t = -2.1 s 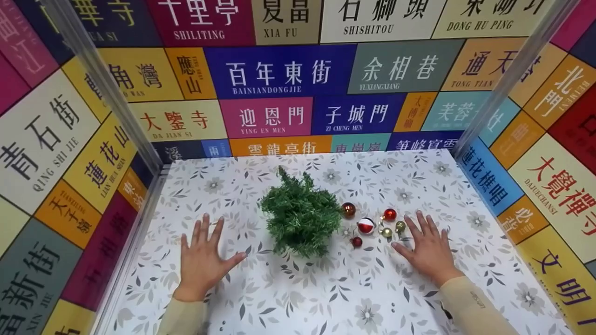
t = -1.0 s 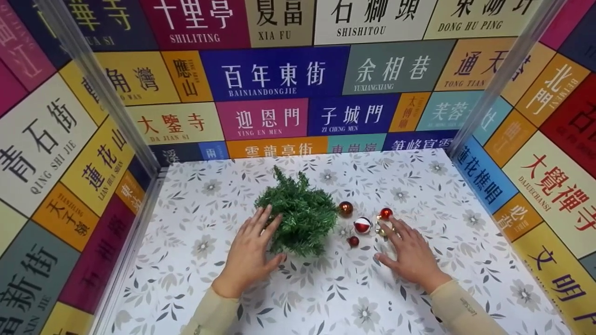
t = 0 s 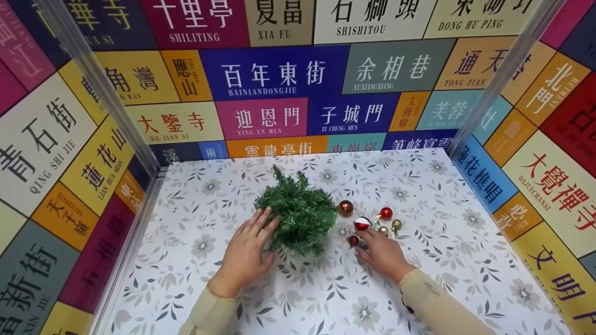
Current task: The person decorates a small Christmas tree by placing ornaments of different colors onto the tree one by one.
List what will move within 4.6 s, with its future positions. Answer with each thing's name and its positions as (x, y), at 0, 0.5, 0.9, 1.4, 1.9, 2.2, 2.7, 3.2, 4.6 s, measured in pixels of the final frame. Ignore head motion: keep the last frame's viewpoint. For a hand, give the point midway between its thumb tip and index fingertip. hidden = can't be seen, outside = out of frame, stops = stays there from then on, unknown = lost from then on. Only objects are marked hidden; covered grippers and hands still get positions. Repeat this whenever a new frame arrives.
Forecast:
small dark red ball ornament: (353, 241) (353, 241) (352, 242) (353, 242) (353, 241) (353, 240) (351, 240) (341, 247) (324, 253)
right hand: (361, 236) (358, 237) (358, 238) (359, 238) (359, 238) (359, 237) (356, 236) (347, 243) (329, 249)

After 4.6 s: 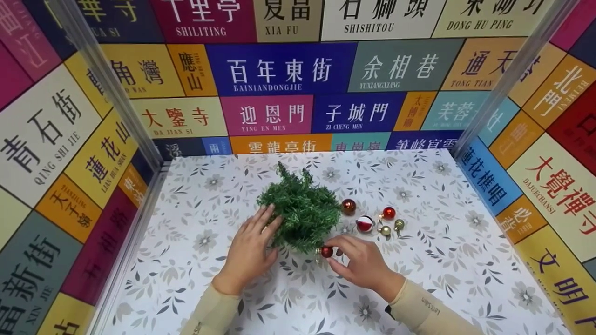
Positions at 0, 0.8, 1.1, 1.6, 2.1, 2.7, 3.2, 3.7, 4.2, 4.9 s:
small dark red ball ornament: (327, 251) (323, 251) (321, 252) (318, 254) (320, 256) (310, 264) (309, 267) (309, 270) (313, 255) (310, 262)
left hand: (285, 228) (287, 228) (289, 236) (315, 253) (312, 251) (315, 252) (316, 251) (316, 250) (310, 242) (308, 241)
right hand: (332, 247) (329, 248) (327, 248) (325, 251) (326, 252) (323, 255) (318, 256) (319, 254) (322, 243) (317, 244)

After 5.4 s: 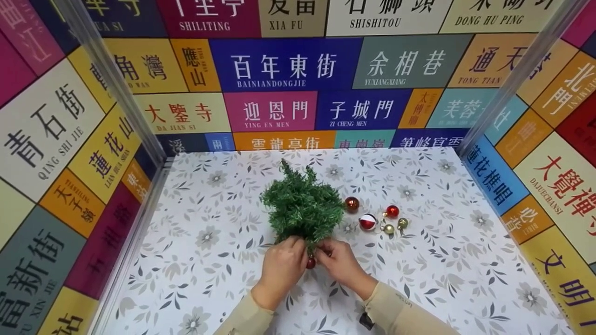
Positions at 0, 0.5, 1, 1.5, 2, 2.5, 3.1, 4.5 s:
left hand: (310, 242) (309, 243) (311, 242) (298, 229) (299, 226) stops
right hand: (320, 246) (321, 248) (326, 244) (334, 243) (343, 245) (354, 244) (390, 225) (392, 226)

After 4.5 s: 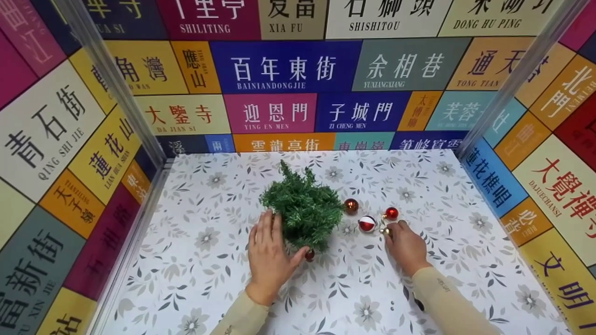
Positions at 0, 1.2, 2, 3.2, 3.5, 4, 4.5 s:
small gold ball ornament: (387, 232) (386, 232) (386, 231) (385, 228) (379, 231) (353, 242) (337, 248)
right hand: (391, 228) (391, 228) (391, 227) (391, 223) (384, 227) (360, 237) (343, 244)

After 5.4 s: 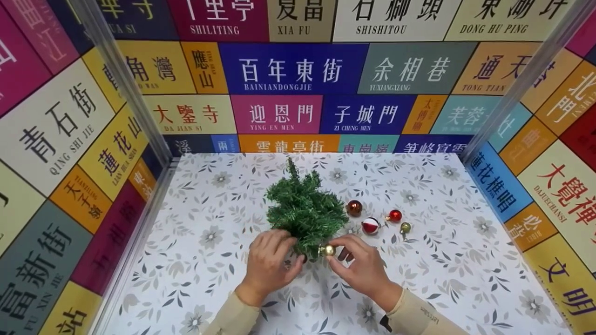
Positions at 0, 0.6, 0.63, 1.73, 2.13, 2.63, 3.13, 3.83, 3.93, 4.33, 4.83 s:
small gold ball ornament: (329, 250) (326, 252) (326, 252) (317, 264) (316, 263) (317, 261) (315, 259) (313, 251) (314, 250) (314, 251) (313, 255)
left hand: (305, 242) (318, 252) (317, 251) (318, 251) (318, 251) (316, 251) (309, 246) (310, 236) stops
right hand: (334, 246) (331, 248) (331, 248) (324, 253) (321, 253) (323, 251) (325, 247) (326, 238) (327, 237) (325, 240) (324, 243)

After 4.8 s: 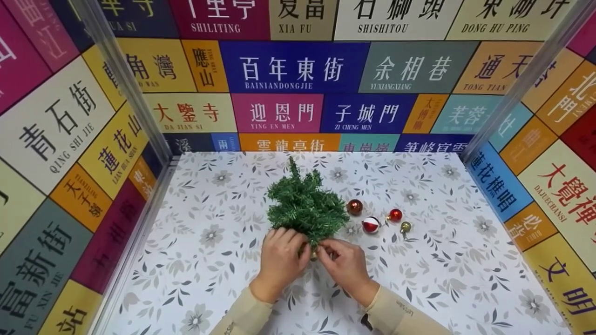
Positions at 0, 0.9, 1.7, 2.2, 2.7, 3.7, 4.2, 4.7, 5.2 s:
left hand: (312, 237) (309, 225) (309, 223) unknown
right hand: (325, 242) (337, 246) (377, 230) (376, 218) stops

